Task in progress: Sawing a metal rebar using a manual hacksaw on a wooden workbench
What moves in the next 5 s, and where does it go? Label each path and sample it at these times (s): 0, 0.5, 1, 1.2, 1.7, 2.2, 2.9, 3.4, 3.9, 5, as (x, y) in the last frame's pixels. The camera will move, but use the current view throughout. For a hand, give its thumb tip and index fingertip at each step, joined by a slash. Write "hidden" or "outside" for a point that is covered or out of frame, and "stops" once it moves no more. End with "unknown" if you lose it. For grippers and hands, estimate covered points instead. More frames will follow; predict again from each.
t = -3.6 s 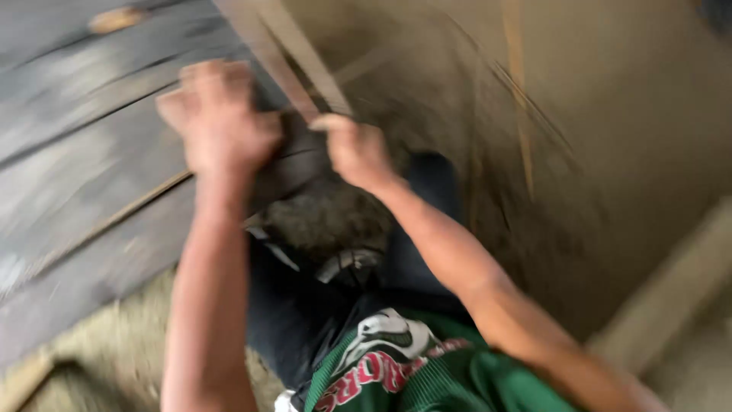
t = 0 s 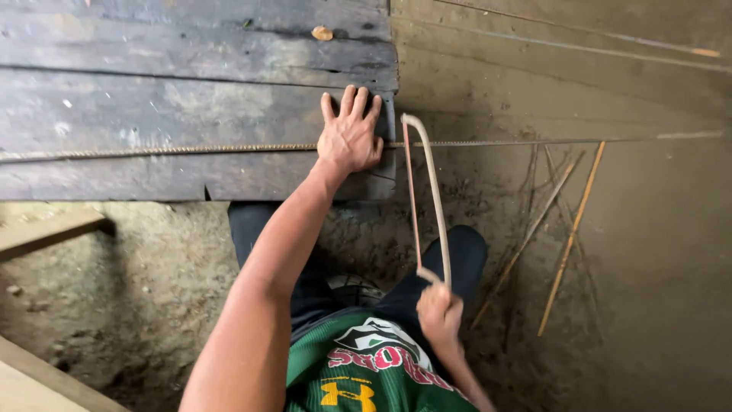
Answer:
metal-framed hacksaw: (427, 204) (416, 196) (419, 118) (420, 216) (422, 125) (411, 76) (418, 212) (418, 128) (424, 81) (428, 166)
right hand: (451, 289)/(442, 294) (427, 283)/(424, 295) (424, 211)/(405, 213) (430, 299)/(426, 321) (426, 212)/(407, 239) (410, 167)/(400, 191) (428, 303)/(434, 324) (424, 208)/(412, 248) (422, 169)/(407, 195) (447, 259)/(442, 266)

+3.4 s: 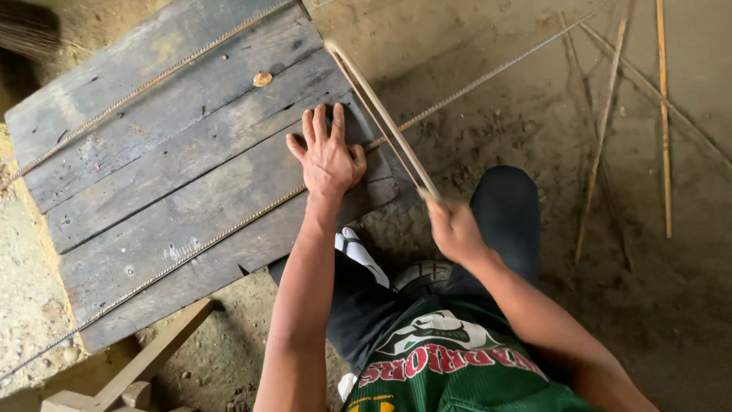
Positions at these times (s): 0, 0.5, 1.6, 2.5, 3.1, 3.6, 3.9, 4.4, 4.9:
metal-framed hacksaw: (383, 122) (362, 77) (433, 135) (378, 76) (387, 64) (414, 91) (424, 112) (402, 82) (407, 77)
left hand: (353, 154)/(339, 108) (357, 153)/(339, 107) (359, 141)/(335, 102) (361, 142)/(331, 104) stops
right hand: (426, 197)/(436, 238) (405, 161)/(405, 190) (495, 220)/(494, 229) (440, 163)/(445, 182) (451, 152)/(456, 163) (486, 188)/(458, 178) (497, 206)/(485, 218) (473, 175)/(469, 187) (487, 174)/(480, 173)

